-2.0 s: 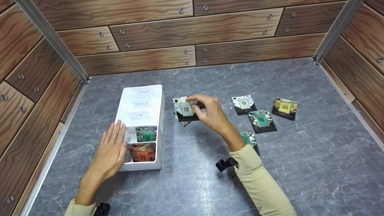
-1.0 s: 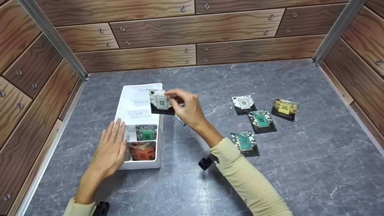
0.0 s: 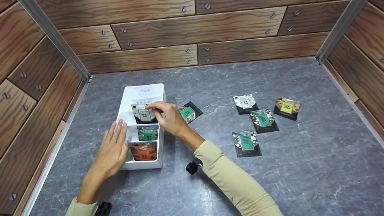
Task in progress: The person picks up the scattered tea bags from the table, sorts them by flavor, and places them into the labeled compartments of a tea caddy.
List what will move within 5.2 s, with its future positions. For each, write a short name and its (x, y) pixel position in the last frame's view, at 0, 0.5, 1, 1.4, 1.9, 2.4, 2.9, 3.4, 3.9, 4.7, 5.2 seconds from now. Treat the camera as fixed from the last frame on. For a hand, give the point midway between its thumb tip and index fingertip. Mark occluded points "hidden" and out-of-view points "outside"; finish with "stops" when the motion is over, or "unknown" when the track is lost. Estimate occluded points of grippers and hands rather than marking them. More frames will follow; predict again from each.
yellow and black tea bag: (287, 108) (287, 108) (287, 108) (287, 108) (287, 108) (287, 108) (287, 108) (285, 108) (286, 107) (290, 106) (294, 99)
right hand: (157, 113) (160, 115) (175, 114) (197, 113) (232, 103) (266, 90) (284, 92) (290, 103) (290, 106) (294, 106) (302, 99)

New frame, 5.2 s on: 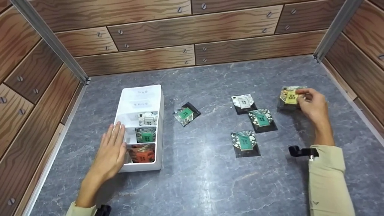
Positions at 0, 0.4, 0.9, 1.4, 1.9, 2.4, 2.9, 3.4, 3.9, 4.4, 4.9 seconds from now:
yellow and black tea bag: (292, 98) (291, 90) (281, 87) (265, 87) (251, 89) (224, 90) (199, 88) (181, 86) (164, 84) (152, 80) (147, 83)
right hand: (300, 98) (300, 92) (291, 87) (275, 88) (260, 91) (235, 90) (210, 89) (192, 86) (177, 83) (167, 81) (162, 83)

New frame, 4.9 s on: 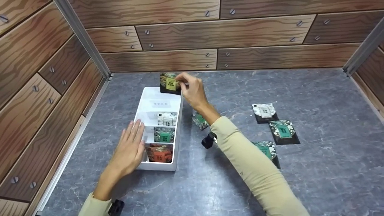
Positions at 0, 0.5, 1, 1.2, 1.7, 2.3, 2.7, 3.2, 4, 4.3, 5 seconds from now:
yellow and black tea bag: (170, 83) (169, 86) (171, 94) stops
green and black tea bag: (201, 120) (201, 120) (201, 120) (201, 120) (201, 120) (203, 119) (204, 118) (209, 120) (210, 112) (211, 108) (208, 104)
right hand: (184, 85) (183, 89) (183, 94) (184, 94) (194, 99) (204, 117) (212, 123) (213, 124) (217, 113) (219, 108) (218, 105)

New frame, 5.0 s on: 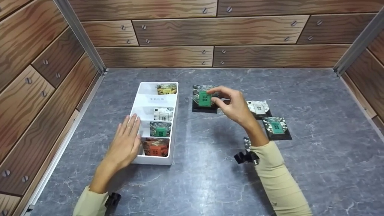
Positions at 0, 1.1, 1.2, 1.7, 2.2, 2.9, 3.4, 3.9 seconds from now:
green and black tea bag: (205, 99) (162, 117) (160, 119) (157, 128) (160, 130) stops
right hand: (214, 100) (176, 120) (174, 121) (170, 127) (187, 125) (228, 131) (247, 138) (260, 150)

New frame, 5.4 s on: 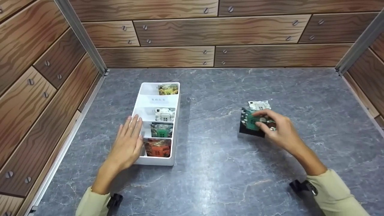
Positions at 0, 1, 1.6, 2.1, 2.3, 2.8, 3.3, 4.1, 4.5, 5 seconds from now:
teal floral tea bag: (253, 122) (227, 107) (204, 99) (190, 95) (184, 93) (173, 89) (167, 91) (164, 96) (166, 101) (166, 101)
right hand: (258, 123) (236, 107) (215, 99) (201, 95) (196, 93) (186, 90) (180, 92) (177, 97) (180, 99) (206, 96)

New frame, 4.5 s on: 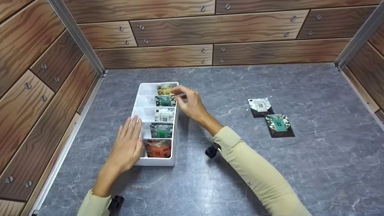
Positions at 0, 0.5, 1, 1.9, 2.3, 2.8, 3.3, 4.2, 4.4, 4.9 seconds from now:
teal floral tea bag: (280, 125) (280, 125) (280, 125) (280, 125) (279, 125) (278, 124) (277, 118) (275, 108) (275, 105) (267, 100)
right hand: (179, 99) (205, 95) (246, 99) (279, 118) (279, 124) (278, 125) (282, 120) (282, 109) (282, 106) (275, 102)

